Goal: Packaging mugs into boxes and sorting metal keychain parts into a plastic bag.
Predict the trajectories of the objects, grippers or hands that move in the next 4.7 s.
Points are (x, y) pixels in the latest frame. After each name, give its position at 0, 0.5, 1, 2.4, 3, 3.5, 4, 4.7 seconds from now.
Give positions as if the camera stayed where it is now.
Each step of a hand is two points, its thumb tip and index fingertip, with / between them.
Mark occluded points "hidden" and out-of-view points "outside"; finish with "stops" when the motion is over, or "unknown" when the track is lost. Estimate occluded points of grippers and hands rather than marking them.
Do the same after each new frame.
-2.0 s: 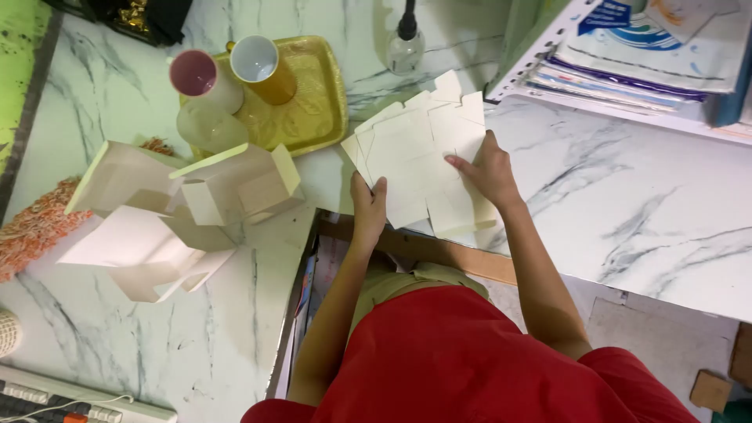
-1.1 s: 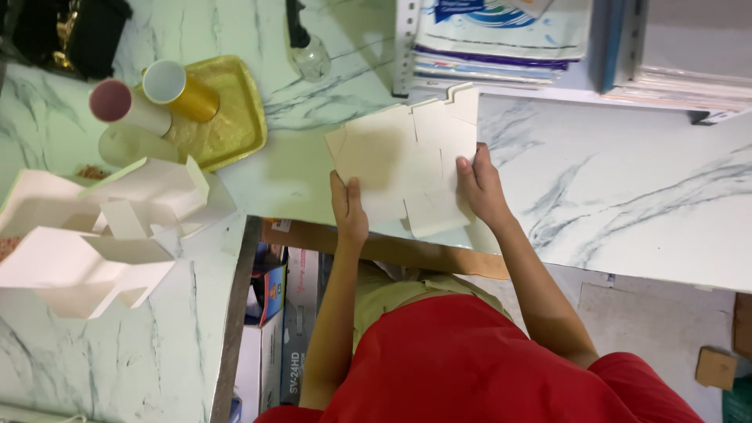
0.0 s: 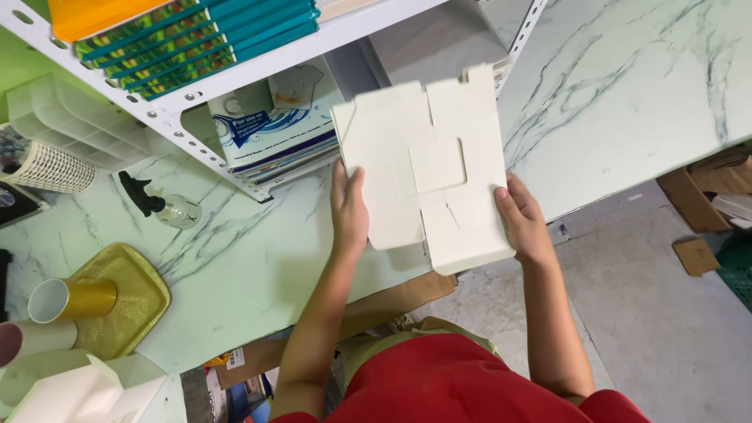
stack of flat white box blanks: (425, 170) (407, 135) (409, 75) (410, 44) hidden hidden hidden hidden
white cardboard mug box: (92, 398) (92, 398) (92, 398) (92, 398) (92, 398) (92, 398) (89, 414) (91, 416)
frosted glass mug: (41, 374) (41, 374) (41, 374) (41, 374) (41, 374) (41, 374) (36, 405) outside
left hand: (358, 171)/(352, 150) (338, 133)/(335, 114) (356, 78)/(344, 75) (362, 181)/(363, 165) (185, 367)/(174, 352) outside outside outside
right hand: (499, 188)/(488, 174) (489, 177)/(505, 137) (481, 113)/(474, 92) (370, 181)/(362, 156) (210, 341)/(195, 325) (122, 391)/(103, 383) (47, 399)/(18, 413) outside

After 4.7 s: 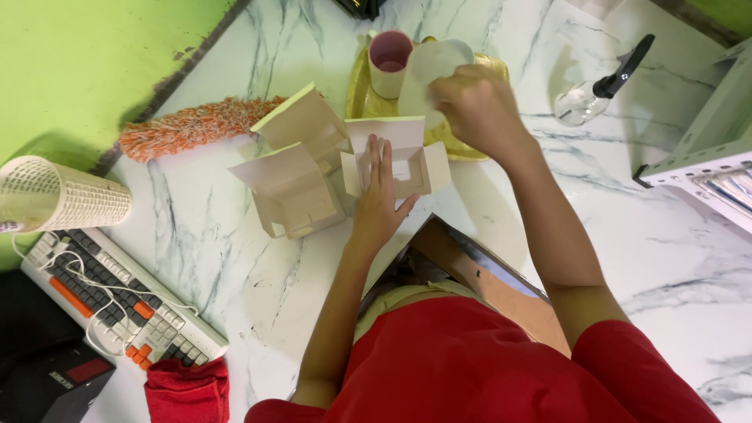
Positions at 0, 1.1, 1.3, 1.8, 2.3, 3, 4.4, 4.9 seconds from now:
white cardboard mug box: (396, 165) (373, 164) (383, 166) (390, 168) (392, 168) (388, 173) (396, 172) (397, 172)
frosted glass mug: (432, 80) (399, 152) (394, 159) (387, 173) (386, 172) (390, 177) hidden hidden
left hand: (418, 197)/(383, 140) (386, 203)/(374, 189) (383, 208)/(379, 203) (386, 222)/(385, 217) (392, 217)/(359, 192) (395, 202)/(368, 169) (380, 199)/(382, 191) (382, 199)/(382, 193)
right hand: (443, 103)/(437, 98) (395, 177)/(400, 160) (389, 188)/(388, 176) (381, 197)/(387, 193) (377, 203)/(376, 200) (413, 191)/(413, 165) (429, 190)/(426, 174) (430, 185)/(433, 174)

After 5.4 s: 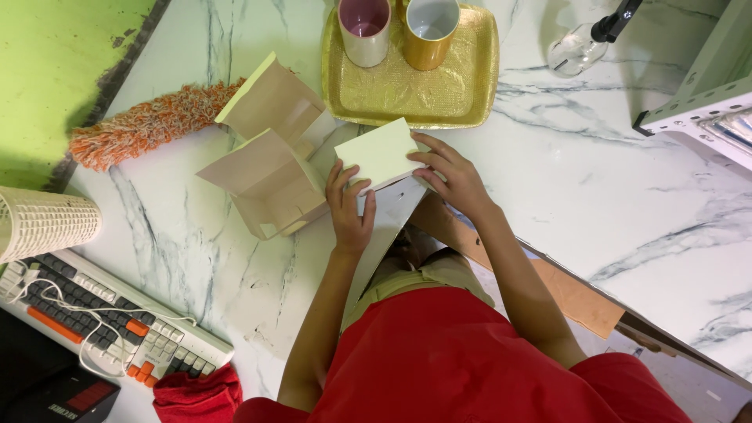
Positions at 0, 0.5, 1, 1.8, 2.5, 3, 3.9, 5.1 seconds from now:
white cardboard mug box: (377, 156) (376, 156) (377, 154) (429, 161) (569, 120) (563, 111) stops
white cardboard mug box: (273, 102) (273, 102) (273, 102) (273, 102) (273, 102) (273, 102) (284, 114) (282, 110)
white mug with pink interior: (364, 27) (364, 27) (364, 27) (364, 27) (364, 27) (364, 27) (372, 22) (287, 89)
left hand: (369, 191)/(367, 183) (373, 191)/(371, 180) (378, 189)/(376, 181) (436, 186)/(419, 179) (575, 142)/(571, 131) (509, 140)/(522, 120) (309, 150)/(293, 128) (314, 173)/(314, 160)
right hand: (415, 173)/(413, 157) (421, 173)/(414, 160) (405, 183)/(413, 154) (442, 188)/(463, 149) (579, 149)/(624, 121) (518, 140)/(530, 111) (381, 34)/(372, 32) (276, 105)/(276, 85)

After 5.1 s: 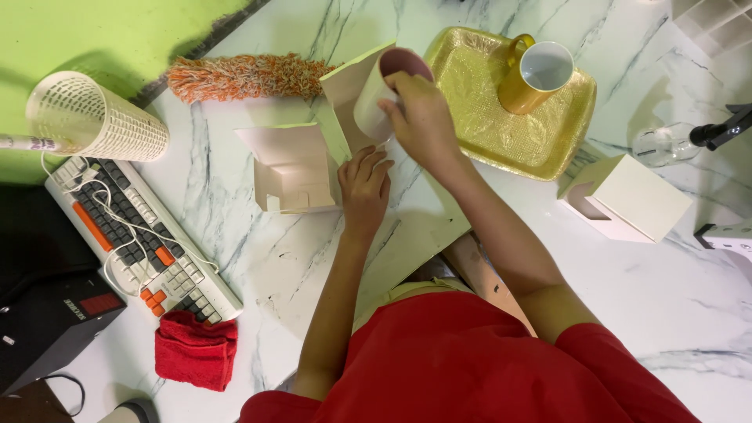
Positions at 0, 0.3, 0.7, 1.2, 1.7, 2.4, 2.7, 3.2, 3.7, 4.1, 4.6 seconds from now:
white cardboard mug box: (362, 106) (365, 100) (367, 107) (371, 110) (369, 109) (373, 116) (374, 124) stops
white mug with pink interior: (390, 92) (375, 93) (369, 107) (369, 119) (369, 119) (369, 119) hidden hidden hidden hidden hidden
left hand: (383, 173)/(388, 161) (379, 170)/(381, 159) (378, 177)/(369, 162) (378, 174)/(355, 154) (389, 161)/(363, 126) (375, 148)/(365, 130) (375, 150)/(339, 127) (363, 150)/(360, 135) (363, 150)/(362, 138) stops
right hand: (380, 103)/(388, 85) (354, 120)/(356, 108) (357, 133)/(356, 128) (364, 109)/(363, 104) (402, 111)/(394, 93) (399, 133)/(410, 80) (396, 152)/(399, 119) (402, 144)/(398, 124) (407, 145)/(400, 125) (406, 144)/(409, 130) (409, 145)/(411, 135)

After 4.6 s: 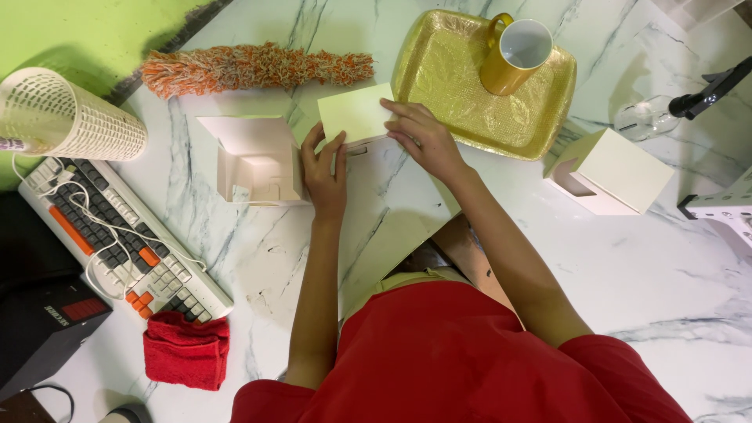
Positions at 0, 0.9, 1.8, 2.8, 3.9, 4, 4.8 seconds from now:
white cardboard mug box: (356, 118) (359, 118) (553, 181) (735, 222) (634, 208) stops
white cardboard mug box: (255, 161) (255, 161) (255, 161) (255, 161) (255, 161) (273, 160) (387, 132)
left hand: (344, 147)/(343, 135) (361, 149)/(345, 138) (495, 204)/(485, 191) (631, 222)/(635, 210) (352, 188)/(349, 181) (322, 190)/(320, 185) (361, 160)/(347, 122)
right hand: (390, 138)/(391, 128) (383, 152)/(391, 125) (528, 211)/(550, 196) (672, 247)/(704, 234) (363, 207)/(347, 168) (346, 212)/(324, 178) (475, 109)/(475, 81)

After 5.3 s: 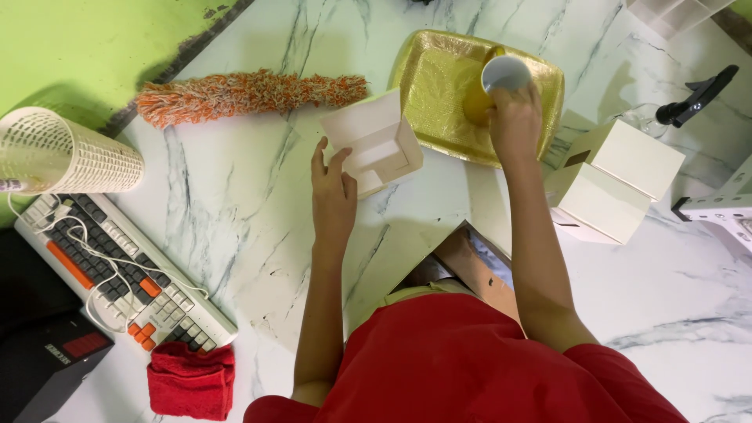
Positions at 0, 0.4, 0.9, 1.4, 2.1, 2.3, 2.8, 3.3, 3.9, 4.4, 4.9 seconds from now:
white cardboard mug box: (374, 145) (371, 139) (364, 138) (370, 135) (371, 133) (373, 132) (370, 131) (376, 138) (373, 142) (385, 157) (382, 155)
gold mug with white interior: (497, 88) (465, 94) (383, 141) (380, 149) (378, 156) (381, 155) (376, 155) (376, 159) (376, 159) hidden hidden
left hand: (342, 178)/(345, 149) (363, 175)/(332, 140) (380, 188)/(333, 140) (372, 191)/(331, 141) (373, 195)/(333, 141) (370, 191)/(336, 141) (375, 193)/(335, 139) (376, 183)/(326, 143) (366, 169)/(320, 133) (370, 185)/(367, 161) (374, 188)/(368, 169)
right hand: (497, 107)/(494, 95) (470, 105)/(486, 99) (367, 147)/(384, 132) (347, 169)/(360, 155) (360, 179)/(368, 170) (362, 180)/(370, 172) (359, 179)/(367, 170) (412, 128)/(408, 120) (401, 153)/(408, 94) (413, 176)/(401, 144) (410, 171)/(401, 155)

